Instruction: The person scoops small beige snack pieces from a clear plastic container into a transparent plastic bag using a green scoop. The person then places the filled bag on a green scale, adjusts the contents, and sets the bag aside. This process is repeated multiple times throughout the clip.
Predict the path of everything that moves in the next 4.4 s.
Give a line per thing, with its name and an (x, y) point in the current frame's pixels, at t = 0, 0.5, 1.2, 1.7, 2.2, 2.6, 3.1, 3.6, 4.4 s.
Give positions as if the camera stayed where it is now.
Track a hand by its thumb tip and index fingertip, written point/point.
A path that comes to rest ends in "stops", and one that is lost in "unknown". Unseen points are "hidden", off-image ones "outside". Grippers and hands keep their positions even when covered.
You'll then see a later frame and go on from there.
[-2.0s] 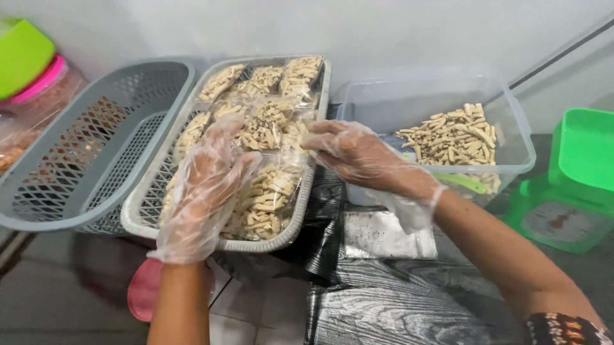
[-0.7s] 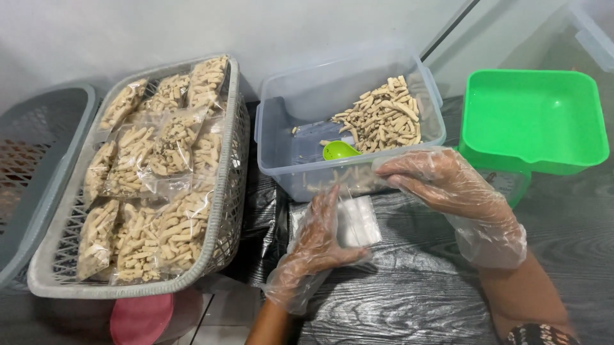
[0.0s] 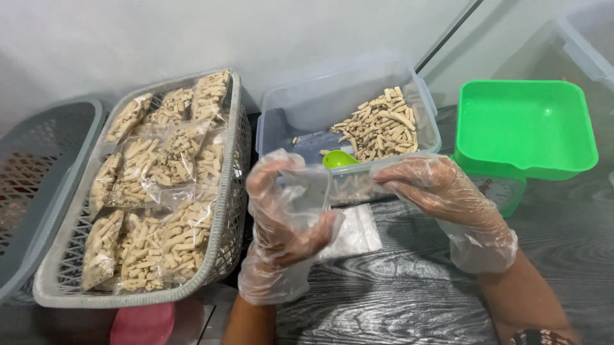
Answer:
green plastic scoop: (341, 160) (341, 160) (341, 160) (324, 164) (332, 133) (330, 159) (343, 160) (357, 161) (345, 106)
transparent plastic bag: (305, 194) (311, 141) (309, 144) (298, 139) (294, 138) (294, 132) (294, 133) (301, 138) (303, 141)
left hand: (342, 213)/(288, 160) (331, 144)/(303, 102) (334, 143)/(309, 104) (320, 137)/(292, 110) (319, 138)/(290, 108) (319, 136)/(287, 103) (320, 136)/(287, 102) (325, 143)/(296, 105) (321, 145)/(294, 108)
right hand: (388, 185)/(374, 178) (383, 158)/(371, 148) (303, 130)/(302, 130) (353, 159)/(358, 150) (355, 131)/(352, 126) (357, 135)/(350, 135) (332, 151)/(334, 145) (386, 153)/(380, 146) (388, 95)/(384, 93)

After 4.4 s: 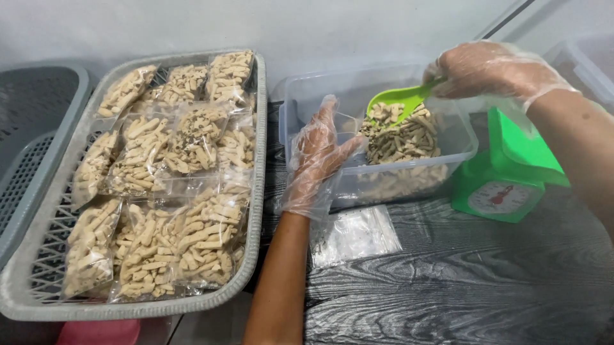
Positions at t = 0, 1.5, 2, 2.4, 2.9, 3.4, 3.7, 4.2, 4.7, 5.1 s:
green plastic scoop: (403, 98) (375, 106) (373, 154) (391, 166) (375, 153) (381, 173) (384, 158) (401, 84) (369, 79) (357, 154)
right hand: (438, 92)/(428, 91) (395, 96)/(409, 100) (393, 131)/(389, 138) (409, 144)/(401, 148) (402, 144)/(395, 136) (400, 156)/(388, 153) (411, 142)/(395, 148) (447, 75)/(436, 75) (428, 73)/(420, 64) (386, 140)/(380, 141)

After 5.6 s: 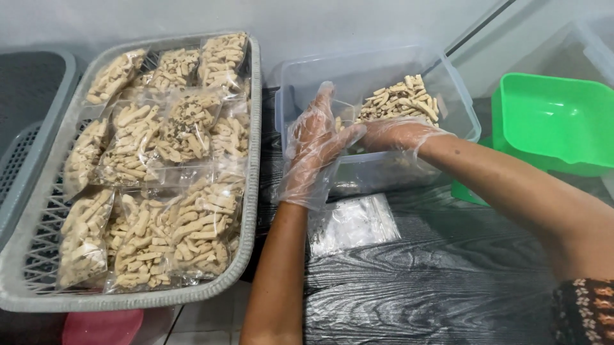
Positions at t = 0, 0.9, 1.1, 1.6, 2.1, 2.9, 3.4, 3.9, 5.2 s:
green plastic scoop: (353, 150) (385, 154) (387, 152) (373, 144) (361, 147) (391, 151) (372, 143) (383, 163) (381, 161)
right hand: (377, 143)/(368, 140) (401, 130)/(393, 143) (400, 140)/(398, 135) (391, 130)/(383, 124) (379, 135)/(370, 136) (405, 134)/(402, 131) (392, 130)/(384, 125) (399, 141)/(384, 145) (392, 145)/(385, 143)

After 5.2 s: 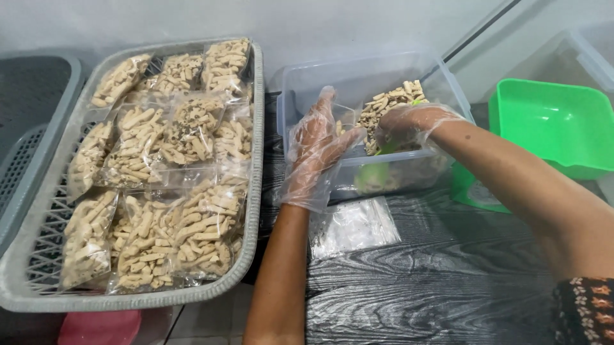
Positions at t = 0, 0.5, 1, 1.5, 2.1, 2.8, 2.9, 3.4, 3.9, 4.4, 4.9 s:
green plastic scoop: (379, 163) (359, 148) (371, 151) (372, 150) (383, 156) (394, 147) (393, 145) (398, 127) (395, 72) (358, 77) (368, 64)
right hand: (390, 147)/(384, 146) (376, 136)/(373, 124) (383, 134)/(372, 142) (391, 135)/(383, 143) (394, 137)/(394, 144) (396, 138)/(403, 128) (401, 131)/(403, 127) (434, 97)/(409, 108) (459, 54)/(446, 56) (385, 68)/(409, 81) (419, 59)/(422, 46)

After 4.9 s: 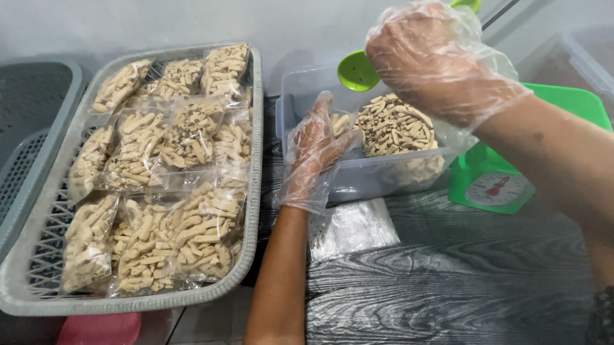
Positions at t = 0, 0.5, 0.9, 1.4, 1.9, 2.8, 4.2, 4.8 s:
green plastic scoop: (363, 70) (341, 104) (360, 115) (386, 152) (393, 138) (365, 87) (367, 77) (375, 168)
right hand: (412, 64)/(414, 52) (357, 101)/(363, 106) (379, 114)/(380, 121) (401, 149)/(397, 142) (420, 123)/(408, 125) (387, 65)/(406, 70) (419, 56)/(416, 62) (407, 149)/(395, 146)

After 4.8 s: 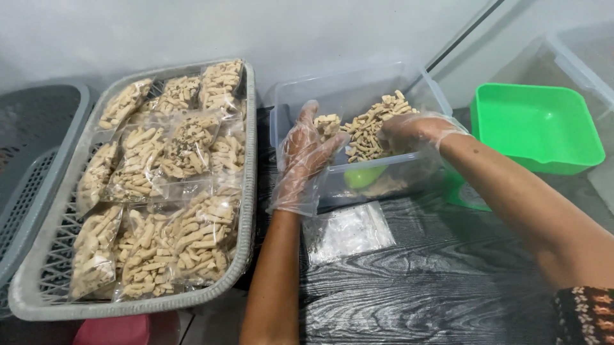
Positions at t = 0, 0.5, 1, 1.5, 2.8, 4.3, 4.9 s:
green plastic scoop: (367, 173) (360, 178) (360, 178) (360, 178) (353, 177) (331, 161) (376, 169)
transparent plastic bag: (327, 127) (326, 128) (342, 108) (326, 113) (306, 128) stops
left hand: (348, 135)/(318, 101) (353, 133)/(319, 101) (355, 144)/(310, 89) (356, 139)/(293, 83) (331, 125)/(291, 96) (332, 126)/(295, 100) (329, 129)/(295, 100)
right hand: (397, 154)/(386, 151) (326, 127)/(340, 125) (374, 70)/(371, 72) (338, 85)/(341, 93) (386, 163)/(377, 155) (356, 146)/(343, 148) (392, 147)/(379, 142)

